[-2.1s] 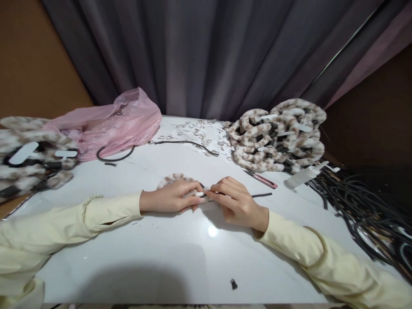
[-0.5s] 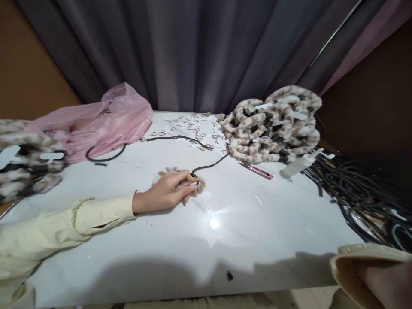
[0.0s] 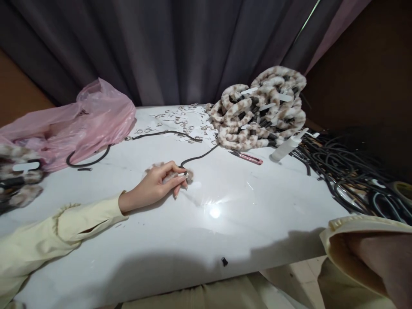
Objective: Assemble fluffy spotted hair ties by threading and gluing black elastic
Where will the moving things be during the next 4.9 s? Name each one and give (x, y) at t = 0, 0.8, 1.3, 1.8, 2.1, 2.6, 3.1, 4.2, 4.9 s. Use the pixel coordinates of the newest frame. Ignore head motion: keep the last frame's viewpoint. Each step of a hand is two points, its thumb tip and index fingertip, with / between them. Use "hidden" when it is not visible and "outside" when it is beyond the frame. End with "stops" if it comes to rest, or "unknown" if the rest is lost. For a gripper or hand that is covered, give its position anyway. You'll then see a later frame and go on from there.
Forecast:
fluffy spotted hair tie: (171, 176) (162, 175) (166, 175) (166, 172) (169, 177) (180, 185) (176, 182) (172, 182) (180, 166)
black elastic cord: (199, 156) (197, 157) (194, 159) (185, 178) (187, 183) (200, 194) (188, 161) (189, 151) (184, 166)
left hand: (184, 177)/(182, 178) (173, 155)/(170, 161) (175, 157)/(174, 164) (175, 172)/(176, 166) (181, 182)/(186, 179) (185, 193)/(196, 188) (181, 178)/(185, 177) (190, 155)/(181, 168) (185, 154)/(176, 165)

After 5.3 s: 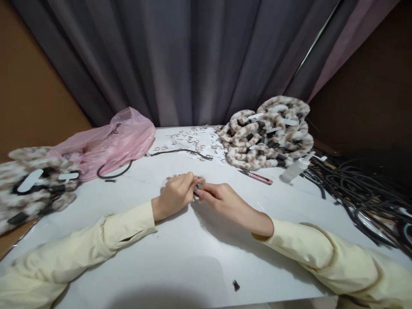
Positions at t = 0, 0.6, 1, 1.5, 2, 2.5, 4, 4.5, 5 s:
fluffy spotted hair tie: (187, 185) (197, 189) (198, 196) (195, 191) (197, 196) (198, 189) (197, 197) (205, 206) (204, 208)
black elastic cord: (196, 191) (215, 196) (223, 206) (197, 180) (203, 188) (205, 182) (197, 184) (205, 182) (204, 182)
left hand: (195, 181)/(191, 189) (204, 184)/(198, 193) (208, 195)/(207, 198) (200, 195)/(203, 200) (200, 202)/(210, 199) (203, 185)/(202, 189) (199, 173)/(196, 180) (202, 178)/(199, 187) (202, 178)/(200, 186)
right hand: (199, 190)/(203, 204) (221, 181)/(209, 185) (210, 189)/(203, 196) (214, 183)/(203, 181) (204, 197)/(204, 203) (212, 184)/(206, 190) (202, 192)/(210, 203) (216, 177)/(212, 181) (211, 175)/(208, 181)

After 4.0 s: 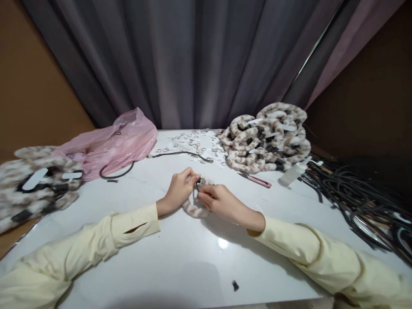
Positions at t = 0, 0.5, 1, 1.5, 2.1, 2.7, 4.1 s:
fluffy spotted hair tie: (196, 199) (204, 209) (203, 211) (202, 205) (198, 198) stops
black elastic cord: (196, 186) (205, 185) (204, 185) (203, 175) (198, 178) (200, 181) (199, 178)
right hand: (201, 194)/(209, 205) (216, 180)/(212, 184) (211, 178)/(208, 184) (212, 174)/(204, 169) (198, 189)/(194, 190) (208, 189)/(210, 196) (201, 188)/(202, 189)

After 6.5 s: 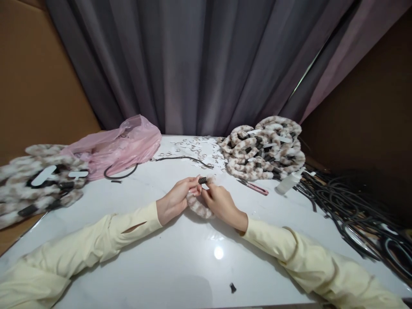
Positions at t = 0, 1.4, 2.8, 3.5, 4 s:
fluffy spotted hair tie: (200, 201) (205, 209) (204, 211) (210, 219) (210, 200)
black elastic cord: (203, 180) (205, 187) (209, 197) (211, 198) (213, 200)
left hand: (205, 178)/(199, 183) (205, 190)/(203, 190) (195, 194)/(205, 194) (203, 217)/(209, 217) (210, 204)/(214, 205)
right hand: (202, 189)/(203, 194) (214, 194)/(209, 194) (204, 192)/(207, 197) (210, 208)/(210, 209) (219, 201)/(213, 200)

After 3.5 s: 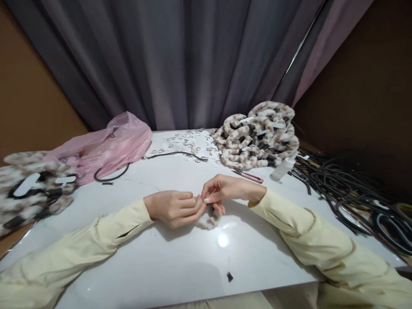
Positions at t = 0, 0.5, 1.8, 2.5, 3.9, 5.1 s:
fluffy spotted hair tie: (205, 213) (204, 193) (195, 216) (200, 216) (198, 210) (189, 211)
left hand: (198, 211)/(204, 210) (203, 197)/(208, 198) (204, 195)/(201, 207) (201, 197)/(197, 210) (198, 210)/(201, 207) (212, 211)/(213, 207)
right hand: (203, 202)/(205, 203) (212, 193)/(206, 193) (213, 199)/(203, 197) (209, 199)/(202, 197) (205, 202)/(200, 198) (209, 200)/(205, 200)

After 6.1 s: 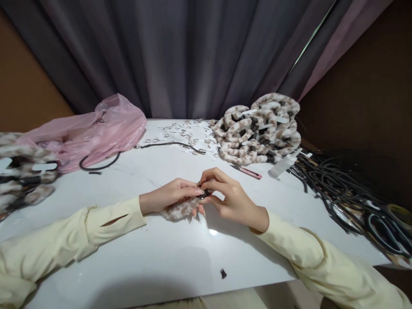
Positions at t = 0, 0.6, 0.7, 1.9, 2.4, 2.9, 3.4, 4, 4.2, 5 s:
fluffy spotted hair tie: (182, 206) (181, 206) (181, 207) (182, 204) (183, 204) (185, 200) stops
black elastic cord: (205, 193) (204, 193) (204, 193) (198, 195) (200, 193) (199, 187) (199, 186) stops
translucent glue bottle: (283, 165) (283, 165) (283, 165) (283, 165) (283, 165) (283, 165) (283, 165) (243, 181) (236, 181) (232, 182)
left hand: (204, 193)/(204, 203) (204, 193)/(204, 200) (206, 194)/(202, 196) (203, 185)/(198, 196) (208, 185)/(199, 200) (203, 181)/(196, 192) (201, 180)/(195, 191) (202, 179)/(195, 189) stops
right hand: (205, 195)/(200, 196) (205, 196)/(199, 195) (205, 196)/(198, 195) (208, 193)/(196, 192) (210, 195)/(206, 205) (249, 176)/(246, 183) (272, 167)/(275, 170) (237, 181)/(239, 182) (228, 181)/(232, 184) (221, 183)/(229, 188)

